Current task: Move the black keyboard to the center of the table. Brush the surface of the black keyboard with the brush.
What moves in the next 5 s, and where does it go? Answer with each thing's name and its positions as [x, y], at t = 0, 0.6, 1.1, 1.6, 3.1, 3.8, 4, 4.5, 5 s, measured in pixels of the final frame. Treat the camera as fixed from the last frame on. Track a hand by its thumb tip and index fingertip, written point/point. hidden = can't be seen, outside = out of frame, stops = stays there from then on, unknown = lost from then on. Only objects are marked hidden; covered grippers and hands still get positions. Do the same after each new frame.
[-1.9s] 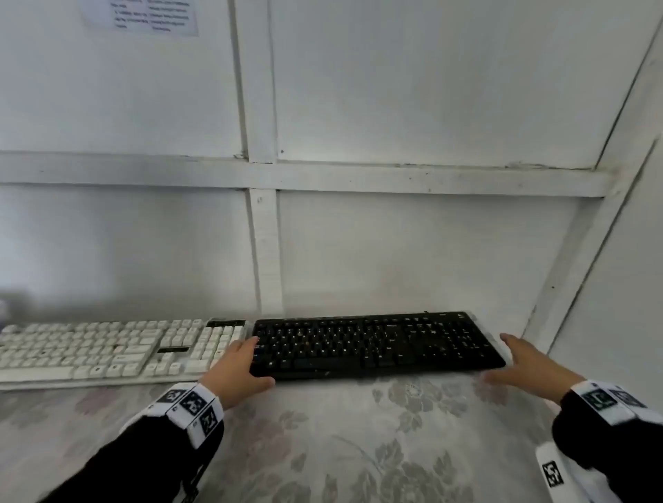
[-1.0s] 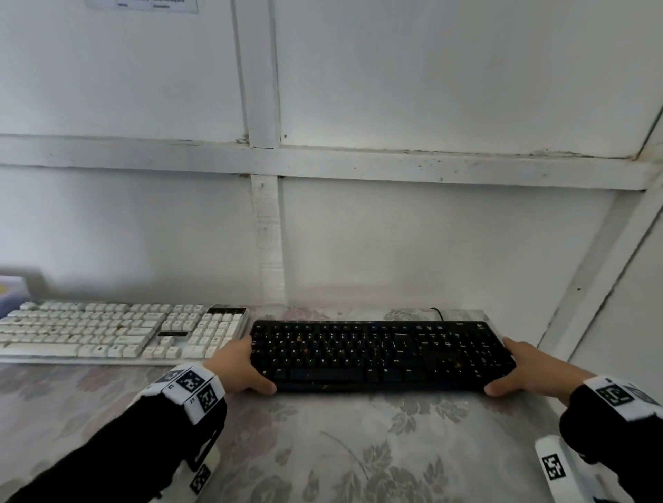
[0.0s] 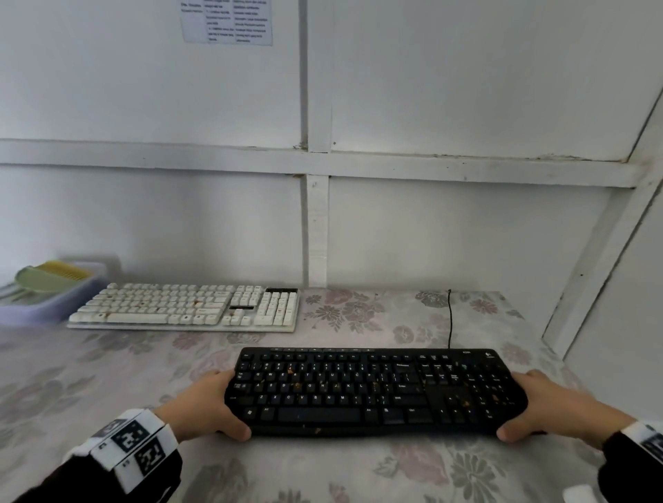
black keyboard: [373, 390] [288, 395] [278, 392] [282, 389] [289, 393] stops
translucent plastic container: [47, 301] [47, 301] [47, 301] [47, 301] [106, 307] [43, 351] [16, 367] outside outside
green brush with yellow bristles: [47, 278] [47, 278] [47, 278] [47, 278] [47, 278] [47, 278] [47, 278] [47, 278] outside
left hand: [244, 436]/[253, 387] [131, 447]/[158, 393] [136, 427]/[149, 381] [129, 430]/[146, 382] outside/[13, 283] outside outside outside outside
right hand: [502, 447]/[488, 388] [391, 445]/[406, 398] [374, 452]/[386, 406] [384, 438]/[394, 411] [19, 306]/[46, 297] outside outside outside outside

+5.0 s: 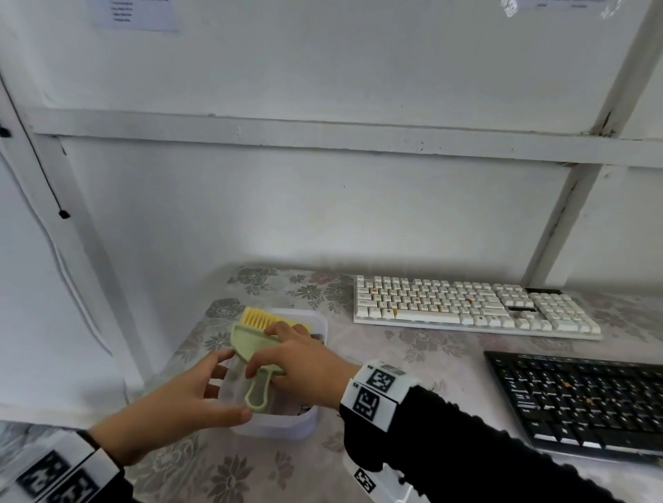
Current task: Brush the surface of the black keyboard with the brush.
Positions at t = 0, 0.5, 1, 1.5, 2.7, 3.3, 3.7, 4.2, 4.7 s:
black keyboard: [609, 407] [609, 407] [609, 407] [616, 408] [574, 396] [579, 390] [577, 391] [571, 391] [571, 393]
translucent plastic container: [278, 382] [277, 345] [277, 345] [277, 345] [277, 345] [277, 345] [277, 345] [277, 345] hidden
green brush with yellow bristles: [261, 342] [328, 277] outside outside outside outside outside outside outside
left hand: [255, 417]/[250, 347] [305, 378]/[289, 294] [584, 422]/[495, 336] [662, 481]/[568, 399] [579, 474]/[507, 379] [586, 466]/[505, 361] [580, 465]/[504, 361] [550, 463]/[498, 364] [573, 464]/[496, 358]
right hand: [272, 370]/[246, 369] [362, 274]/[362, 268] outside outside outside outside outside outside outside

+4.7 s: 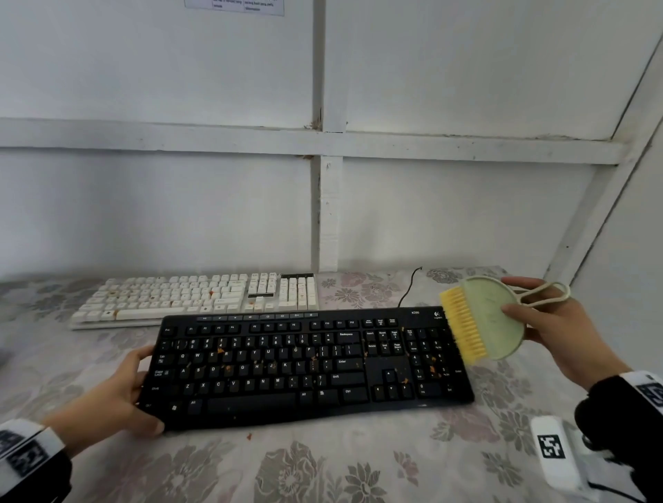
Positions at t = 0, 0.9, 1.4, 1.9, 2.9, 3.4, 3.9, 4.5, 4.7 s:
green brush with yellow bristles: [487, 318] [512, 377] [493, 362] [495, 370] [465, 320] [470, 325] [464, 321] [461, 325] [460, 371]
right hand: [501, 303]/[500, 282] [511, 339]/[503, 326] [501, 336]/[487, 321] [501, 343]/[486, 329] [474, 300]/[461, 280] [480, 306]/[467, 284] [473, 299]/[459, 280] [470, 303]/[456, 283] [463, 347]/[448, 331]

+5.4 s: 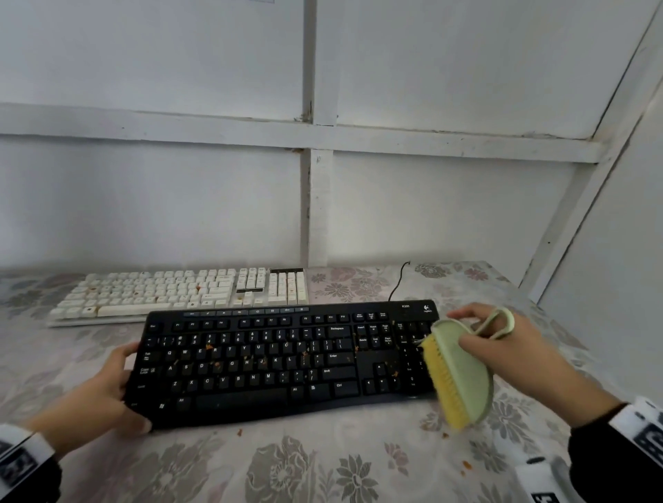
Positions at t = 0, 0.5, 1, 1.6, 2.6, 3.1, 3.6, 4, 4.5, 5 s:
green brush with yellow bristles: [459, 373] [437, 363] [430, 351] [447, 379] [415, 332] [414, 334] [405, 308] [414, 380] [407, 371] [404, 366]
right hand: [458, 336]/[442, 322] [441, 337]/[424, 320] [434, 323]/[418, 307] [440, 338]/[423, 329] [418, 306]/[402, 289] [419, 309]/[404, 291] [412, 285]/[399, 266] [410, 344]/[391, 331] [408, 341]/[393, 330] [405, 340]/[391, 329]

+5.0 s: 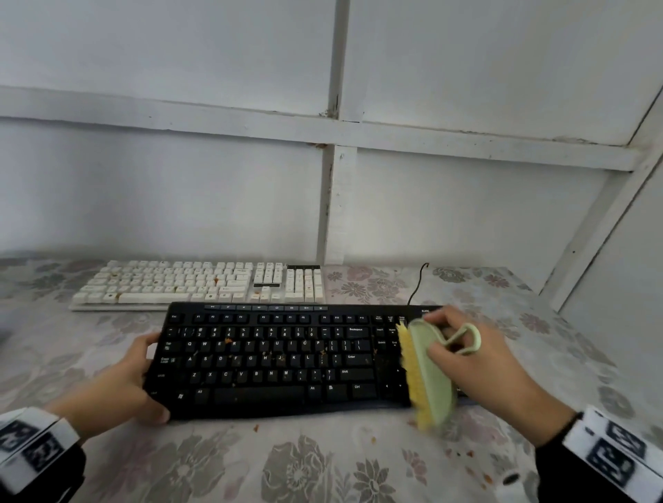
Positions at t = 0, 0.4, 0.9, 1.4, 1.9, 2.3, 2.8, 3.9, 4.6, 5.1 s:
green brush with yellow bristles: [428, 372] [413, 316] [414, 310] [409, 317] [402, 314] [404, 382] [399, 385] [374, 382] [377, 367] [375, 378]
right hand: [429, 346]/[416, 333] [421, 293]/[408, 273] [423, 290]/[410, 268] [418, 296]/[403, 275] [412, 291]/[397, 268] [408, 350]/[388, 332] [402, 356]/[385, 340] [383, 354]/[366, 339] [385, 333]/[370, 315] [381, 343]/[364, 326]

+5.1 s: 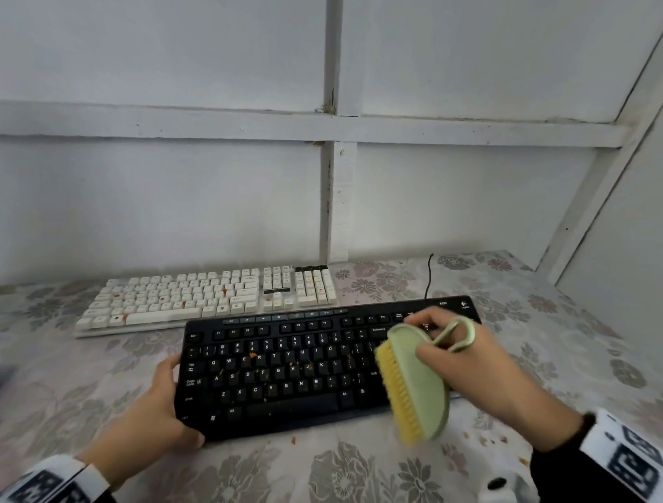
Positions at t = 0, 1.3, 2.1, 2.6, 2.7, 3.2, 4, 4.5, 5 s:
green brush with yellow bristles: [414, 382] [400, 347] [372, 347] [374, 338] [371, 363] [377, 343] [363, 360] [357, 327] [364, 346]
right hand: [415, 345]/[397, 330] [406, 316]/[392, 296] [377, 317]/[363, 298] [383, 311]/[368, 290] [376, 337]/[361, 320] [379, 311]/[365, 289] [365, 336]/[351, 320] [362, 299]/[344, 279] [372, 315]/[353, 294]

